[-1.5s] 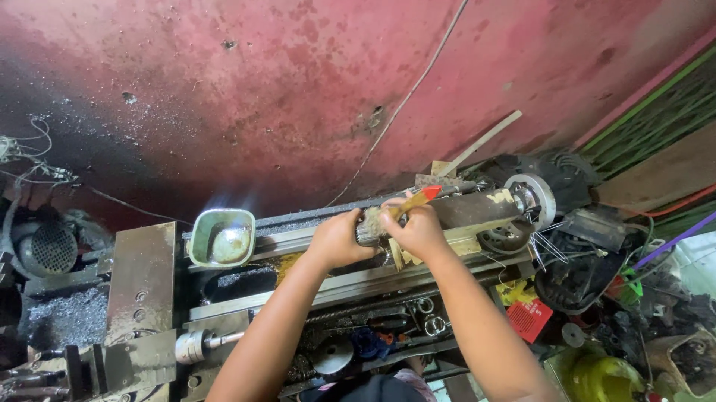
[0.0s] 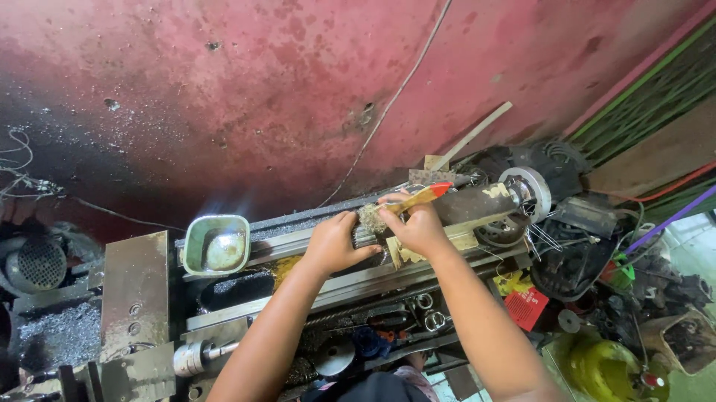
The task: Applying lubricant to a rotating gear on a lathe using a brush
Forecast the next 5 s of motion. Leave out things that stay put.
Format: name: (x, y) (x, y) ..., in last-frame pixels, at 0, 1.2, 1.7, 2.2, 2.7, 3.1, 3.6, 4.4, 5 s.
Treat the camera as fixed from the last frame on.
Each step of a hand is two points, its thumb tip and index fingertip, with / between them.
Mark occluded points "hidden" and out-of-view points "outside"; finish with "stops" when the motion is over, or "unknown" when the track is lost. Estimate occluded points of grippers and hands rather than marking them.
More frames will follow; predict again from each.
wooden paintbrush with red tip: (405, 204) (404, 207) (403, 204) (400, 203) (402, 207) (397, 216) (397, 218) (401, 208) (400, 207)
right hand: (380, 213)/(380, 203) (379, 218)/(377, 207) (376, 214)/(378, 206) (377, 212)/(380, 206) (378, 220)/(380, 213) (372, 227)/(373, 218) (374, 230)/(373, 221) (379, 216)/(381, 209) (376, 215)/(378, 209)

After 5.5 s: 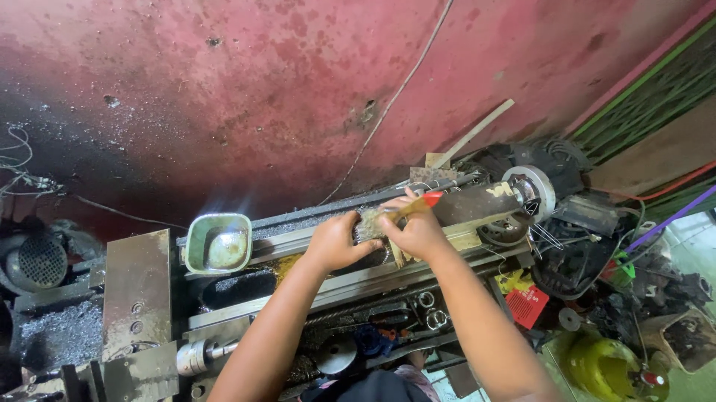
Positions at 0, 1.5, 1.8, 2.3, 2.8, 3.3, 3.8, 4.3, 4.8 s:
left hand: (377, 245)/(359, 226) (379, 251)/(360, 225) (378, 251)/(360, 225) (377, 252)/(361, 225) (378, 250)/(360, 229) (379, 250)/(359, 227) (380, 262)/(367, 217) (379, 254)/(360, 230) (377, 255)/(358, 232)

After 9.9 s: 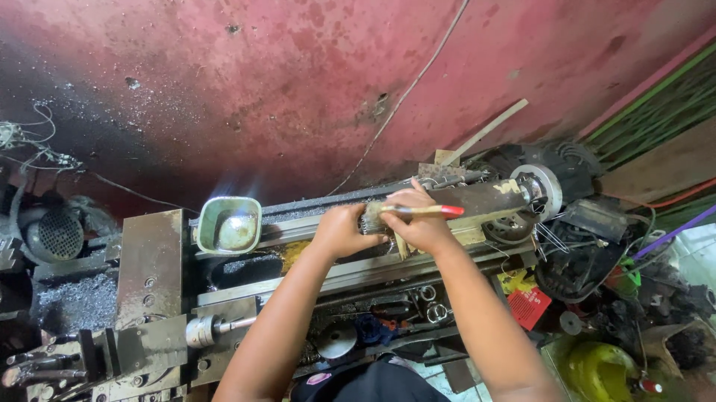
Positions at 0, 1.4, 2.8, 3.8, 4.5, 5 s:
wooden paintbrush with red tip: (414, 211) (413, 239) (415, 228) (421, 232) (419, 227) (422, 206)
right hand: (382, 216)/(385, 209) (395, 239)/(383, 229) (393, 221)/(383, 217) (402, 233)/(391, 234) (405, 232)/(395, 229) (396, 215)/(396, 206)

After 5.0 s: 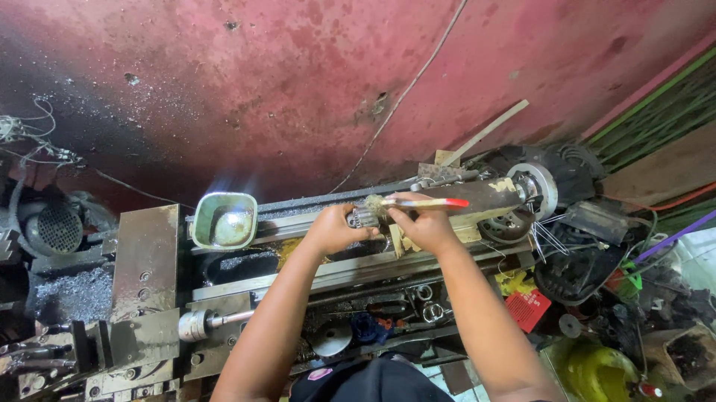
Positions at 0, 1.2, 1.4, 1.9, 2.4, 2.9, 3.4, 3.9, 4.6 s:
wooden paintbrush with red tip: (416, 203) (401, 226) (403, 231) (400, 226) (404, 222) (401, 229) (411, 210) (406, 201) (398, 197)
left hand: (379, 236)/(362, 221) (375, 240)/(359, 216) (374, 241)/(363, 208) (371, 241)/(361, 202) (370, 236)/(356, 207) (366, 240)/(361, 204) stops
right hand: (389, 212)/(390, 203) (380, 224)/(372, 216) (386, 233)/(377, 221) (389, 224)/(372, 215) (388, 220)/(374, 212) (389, 229)/(373, 219) (392, 213)/(383, 203) (380, 210)/(379, 200) (380, 210)/(381, 196)

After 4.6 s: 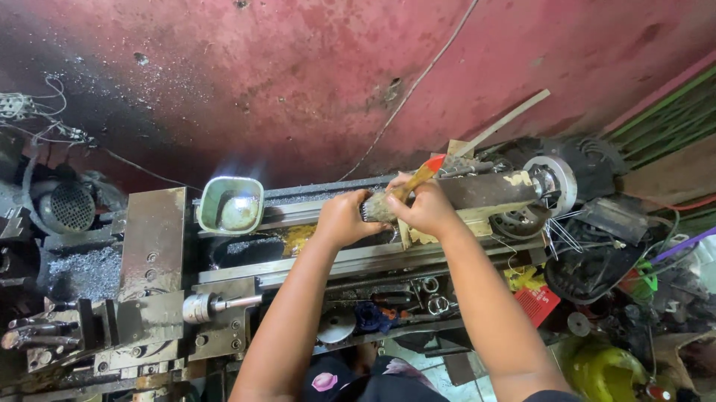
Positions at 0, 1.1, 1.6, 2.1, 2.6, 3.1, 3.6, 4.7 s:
wooden paintbrush with red tip: (406, 188) (413, 189) (412, 190) (407, 196) (406, 195) (394, 225) (416, 194) (415, 204)
left hand: (385, 227)/(371, 197) (382, 228)/(372, 199) (381, 235)/(370, 200) (385, 233)/(371, 199) (377, 237)/(370, 199) (369, 240)/(372, 199) (376, 236)/(370, 199) (374, 231)/(369, 200)
right hand: (387, 200)/(388, 186) (393, 201)/(395, 194) (391, 206)/(393, 197) (383, 208)/(385, 198) (384, 209)/(386, 199) (385, 235)/(389, 227) (392, 204)/(396, 202) (389, 212)/(393, 206)

